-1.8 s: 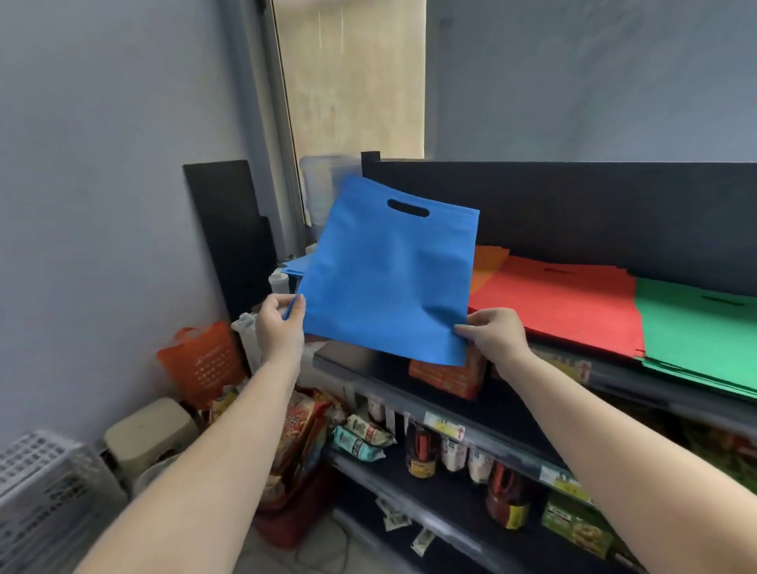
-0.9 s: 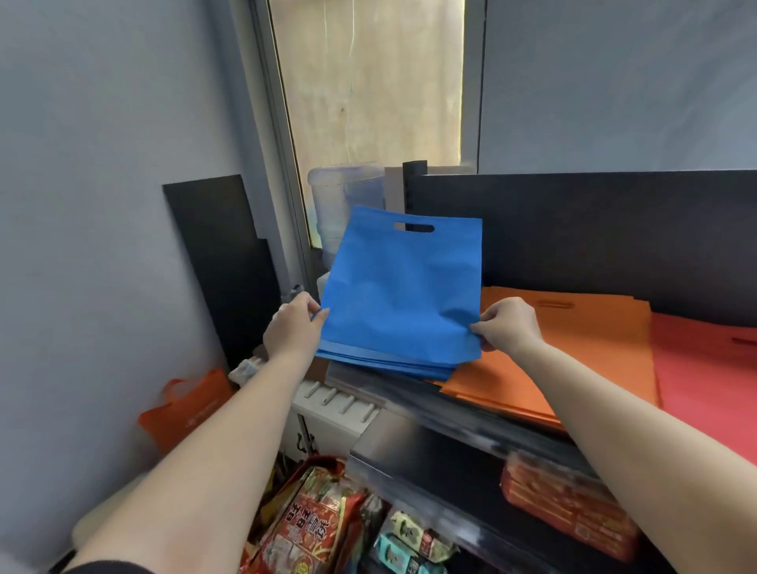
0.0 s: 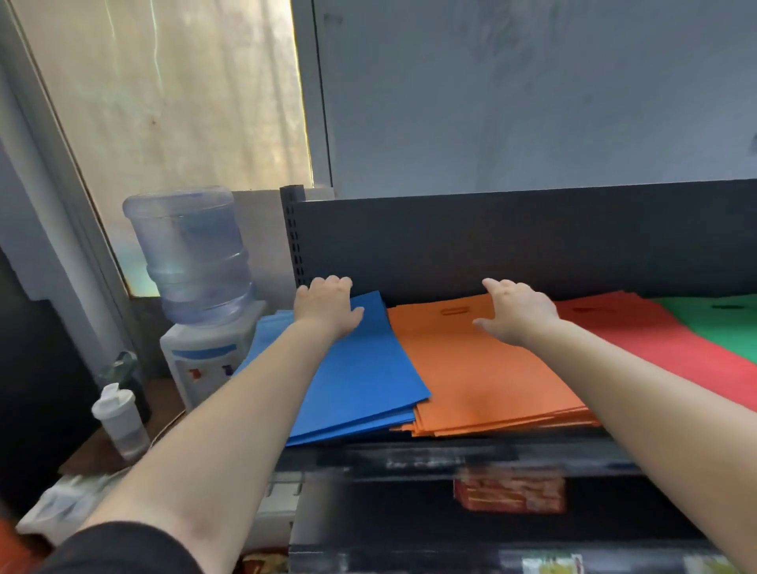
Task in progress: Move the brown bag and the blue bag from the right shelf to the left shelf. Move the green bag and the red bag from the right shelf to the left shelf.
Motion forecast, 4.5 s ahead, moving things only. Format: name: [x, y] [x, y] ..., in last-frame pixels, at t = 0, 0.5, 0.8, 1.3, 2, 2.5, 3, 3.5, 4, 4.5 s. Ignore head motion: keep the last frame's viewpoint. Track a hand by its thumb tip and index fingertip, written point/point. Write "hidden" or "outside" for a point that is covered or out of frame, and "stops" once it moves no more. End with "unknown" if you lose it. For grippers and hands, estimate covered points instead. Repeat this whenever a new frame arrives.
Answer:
left hand: [360, 302]/[345, 284] [602, 284]/[575, 254] outside outside outside outside outside outside outside outside
right hand: [471, 313]/[485, 279] [746, 315]/outside outside outside unknown

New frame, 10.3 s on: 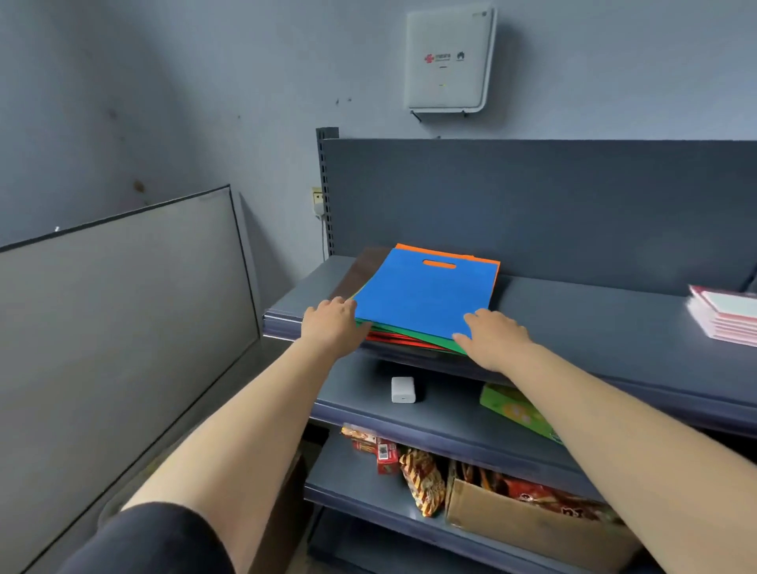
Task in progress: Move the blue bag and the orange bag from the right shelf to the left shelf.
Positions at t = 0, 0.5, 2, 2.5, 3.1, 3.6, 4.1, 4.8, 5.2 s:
blue bag: [426, 291] [436, 288] [442, 264] [313, 334] outside hidden hidden hidden hidden
orange bag: [447, 254] [447, 254] [333, 253] [62, 430] hidden hidden hidden hidden hidden
left hand: [367, 318]/[352, 304] [400, 308]/[387, 314] [294, 293]/[296, 298] [27, 497]/[24, 524] unknown
right hand: [452, 331]/[468, 324] [482, 318]/[497, 314] [515, 322]/[509, 298] [409, 398]/[402, 377] outside unknown

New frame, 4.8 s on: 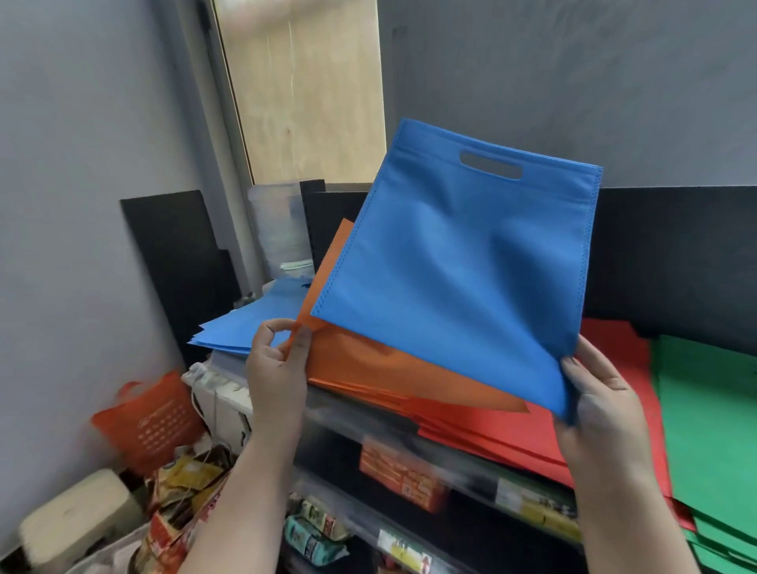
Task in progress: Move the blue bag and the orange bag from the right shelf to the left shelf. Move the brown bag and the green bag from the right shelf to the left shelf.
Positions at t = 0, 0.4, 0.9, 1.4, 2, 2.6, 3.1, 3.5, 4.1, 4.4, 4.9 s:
blue bag: [464, 263] [438, 263] [369, 264] [294, 294] [304, 316] [304, 316] hidden hidden hidden hidden hidden
orange bag: [373, 355] [376, 350] [343, 341] [343, 341] [343, 341] [343, 341] [343, 341] hidden hidden hidden hidden
left hand: [305, 317]/[303, 327] [309, 329]/[305, 331] [231, 280]/[256, 288] [225, 309]/[228, 299] [259, 298]/[261, 287] [528, 310]/[527, 273] outside unknown
right hand: [555, 357]/[555, 328] [501, 334]/[499, 309] [406, 323]/[400, 301] [336, 312]/[326, 297] [344, 309]/[364, 283] [628, 358]/[671, 316] outside unknown

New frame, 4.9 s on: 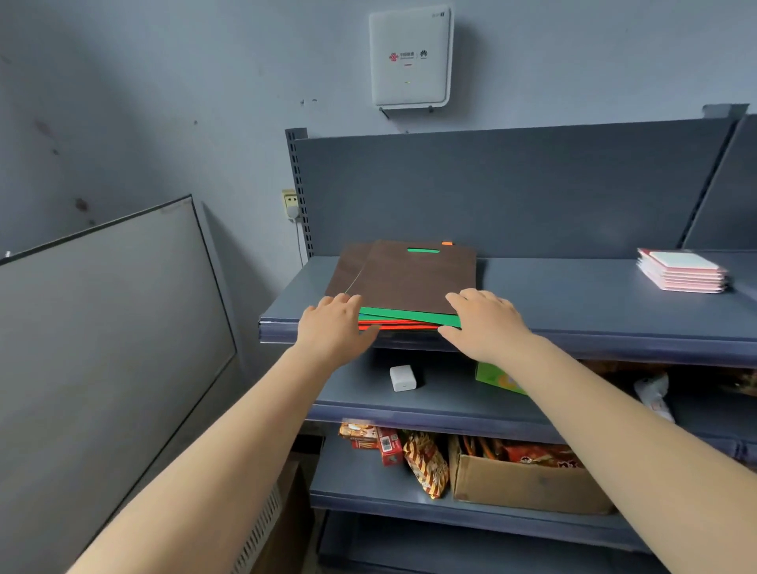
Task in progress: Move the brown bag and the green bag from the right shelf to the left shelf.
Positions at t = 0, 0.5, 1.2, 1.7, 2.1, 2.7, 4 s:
brown bag: [416, 279] [416, 279] [427, 263] [436, 259] [429, 263] [357, 313] hidden
green bag: [408, 315] [408, 315] [408, 315] [368, 261] [353, 253] [233, 296] hidden
left hand: [377, 321]/[359, 303] [381, 301]/[370, 298] [375, 299]/[359, 293] [358, 296]/[345, 296] [332, 295]/[334, 298] [211, 402]/[227, 385] unknown
right hand: [437, 322]/[449, 297] [456, 297]/[476, 301] [489, 293]/[493, 294] [506, 292]/[500, 285] [512, 297]/[499, 284] [448, 352]/[439, 337] unknown

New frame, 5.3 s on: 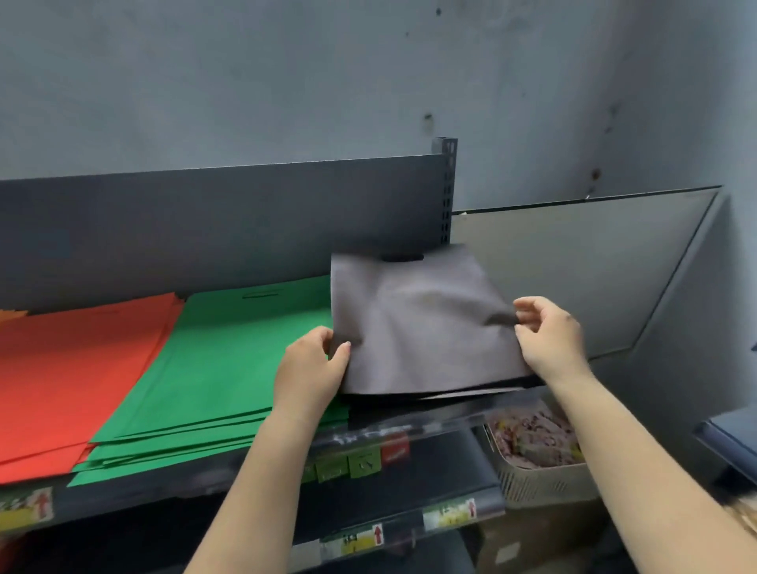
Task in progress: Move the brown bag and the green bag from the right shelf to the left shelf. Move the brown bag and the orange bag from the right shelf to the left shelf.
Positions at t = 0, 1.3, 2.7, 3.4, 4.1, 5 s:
brown bag: [420, 322] hidden hidden hidden hidden [474, 351]
left hand: [343, 341]/[336, 340] outside outside outside outside [529, 339]/[529, 344]
right hand: [520, 327]/[514, 306] outside outside outside outside outside

